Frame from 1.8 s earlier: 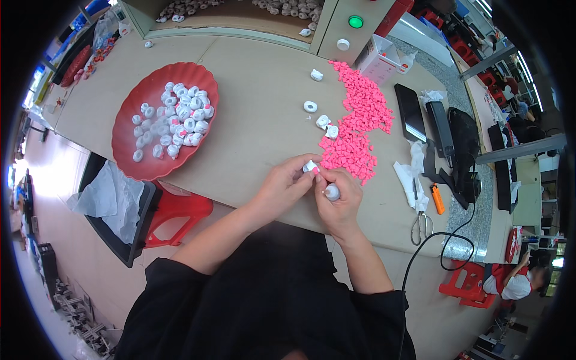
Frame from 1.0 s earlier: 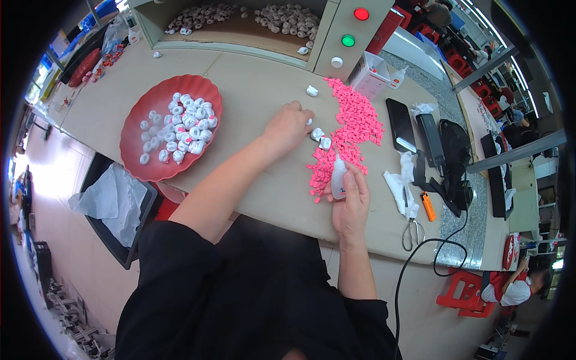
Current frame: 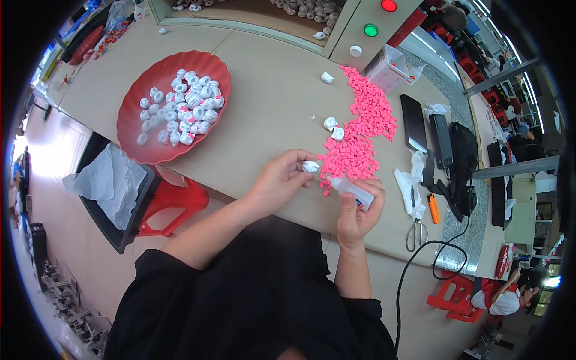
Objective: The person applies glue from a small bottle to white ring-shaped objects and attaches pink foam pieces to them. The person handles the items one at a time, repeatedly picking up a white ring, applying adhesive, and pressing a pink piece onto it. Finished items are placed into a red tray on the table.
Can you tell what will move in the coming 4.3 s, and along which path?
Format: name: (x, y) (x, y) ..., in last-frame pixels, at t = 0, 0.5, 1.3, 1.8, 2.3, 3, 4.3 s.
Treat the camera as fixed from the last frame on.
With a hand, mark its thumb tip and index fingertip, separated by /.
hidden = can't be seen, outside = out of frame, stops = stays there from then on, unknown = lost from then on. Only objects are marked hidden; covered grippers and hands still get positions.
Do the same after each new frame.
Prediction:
small glue bottle: (353, 192) (349, 191) (350, 189) (348, 192) (350, 191) (390, 183) (355, 192)
right hand: (344, 192)/(358, 183) (340, 193)/(355, 183) (340, 190)/(355, 181) (336, 192)/(353, 184) (339, 191)/(355, 184) (387, 185)/(392, 177) (332, 180)/(333, 176)

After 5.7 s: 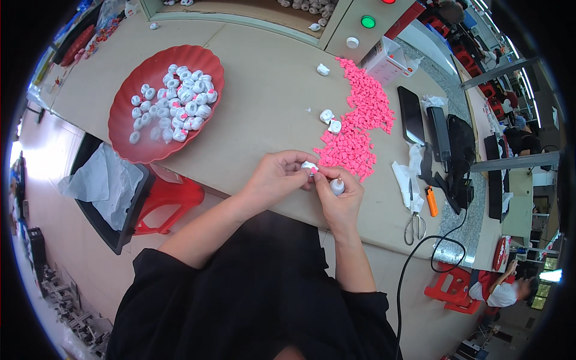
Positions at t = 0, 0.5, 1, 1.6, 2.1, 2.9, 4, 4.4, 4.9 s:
small glue bottle: (337, 185) (343, 180) (334, 189) (347, 177) (357, 170) (350, 179) stops
white ring: (327, 116) (327, 116) (327, 116) (327, 116) (310, 126) (305, 154) stops
left hand: (310, 170)/(318, 162) (311, 162)/(317, 160) (310, 169)/(319, 161) (201, 107)/(200, 91) (307, 129)/(320, 112) (303, 164)/(306, 148) stops
right hand: (317, 176)/(319, 169) (323, 169)/(322, 165) (316, 178)/(319, 170) (339, 175)/(351, 163) (355, 170)/(362, 159) (345, 181)/(355, 171) (339, 180)/(351, 171) stops

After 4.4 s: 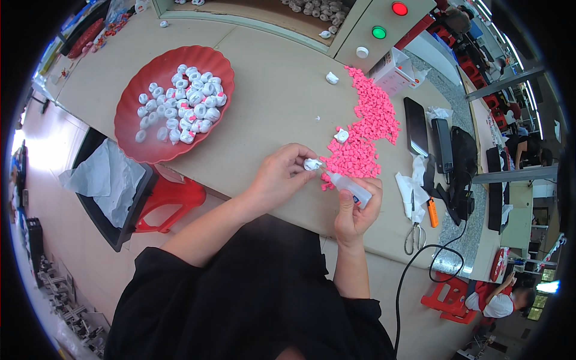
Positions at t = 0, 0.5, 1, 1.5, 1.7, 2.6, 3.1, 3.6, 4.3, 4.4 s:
small glue bottle: (350, 188) (352, 188) (351, 189) (389, 186) (397, 204) (372, 197) (350, 186) (345, 185) (334, 193) (333, 194)
pink foam piece: hidden hidden hidden hidden hidden (346, 180) (322, 178) (319, 172) hidden hidden
left hand: (314, 172)/(314, 159) (310, 171)/(310, 159) (309, 171)/(310, 159) (310, 172)/(311, 157) (310, 173)/(312, 158) (314, 175)/(321, 160) (314, 180)/(326, 164) stops
right hand: (341, 189)/(355, 182) (342, 189)/(356, 182) (341, 190)/(354, 183) (389, 188)/(398, 178) (398, 205)/(400, 194) (349, 187)/(351, 185) (325, 179)/(329, 178) (323, 174)/(324, 171) (320, 182)/(326, 176) (319, 183)/(325, 176)

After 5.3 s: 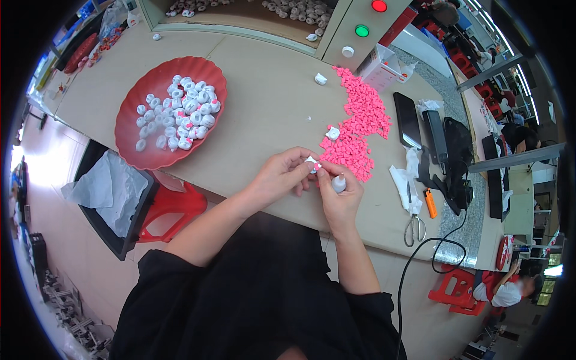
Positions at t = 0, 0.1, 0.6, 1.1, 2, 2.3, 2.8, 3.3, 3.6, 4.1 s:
small glue bottle: (338, 184) (337, 183) (328, 190) (337, 186) (379, 174) (356, 172) (343, 181) stops
white ring: (312, 164) (311, 163) (308, 167) (290, 148) hidden hidden hidden hidden hidden hidden
white ring: (332, 133) (332, 133) (332, 133) (332, 133) (305, 149) (301, 160) stops
pink foam piece: (317, 166) (315, 166) (314, 175) (297, 154) hidden hidden hidden hidden hidden hidden
left hand: (313, 163)/(320, 163) (313, 164)/(319, 163) (311, 168)/(316, 165) (289, 150)/(290, 144) (311, 156)/(310, 144) (301, 168)/(304, 152) stops
right hand: (320, 171)/(321, 166) (320, 172)/(320, 165) (315, 180)/(319, 173) (320, 175)/(325, 171) (377, 175)/(385, 165) (358, 172)/(360, 165) (337, 184)/(347, 174) (335, 183)/(345, 174) stops

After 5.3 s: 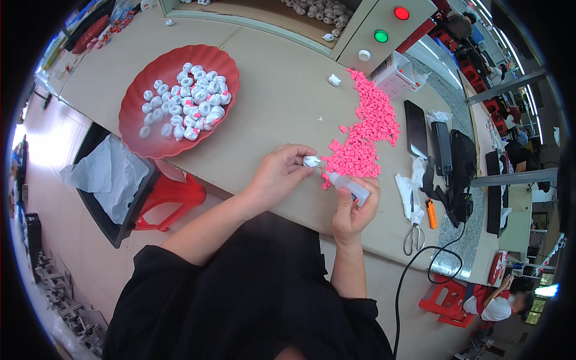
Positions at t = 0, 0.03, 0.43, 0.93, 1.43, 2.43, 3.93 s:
small glue bottle: (349, 186) (349, 186) (350, 187) (349, 186) (373, 185) (335, 194) (346, 187)
left hand: (310, 169)/(312, 154) (309, 169)/(312, 154) (310, 169)/(313, 154) (314, 170)/(315, 159) (312, 169)/(313, 156) (309, 165)/(312, 152) (316, 177)/(322, 164)
right hand: (340, 187)/(354, 180) (340, 187)/(354, 180) (342, 187)/(355, 181) (340, 187)/(354, 179) (366, 187)/(377, 179) (329, 187)/(334, 184) (326, 176)/(328, 174)

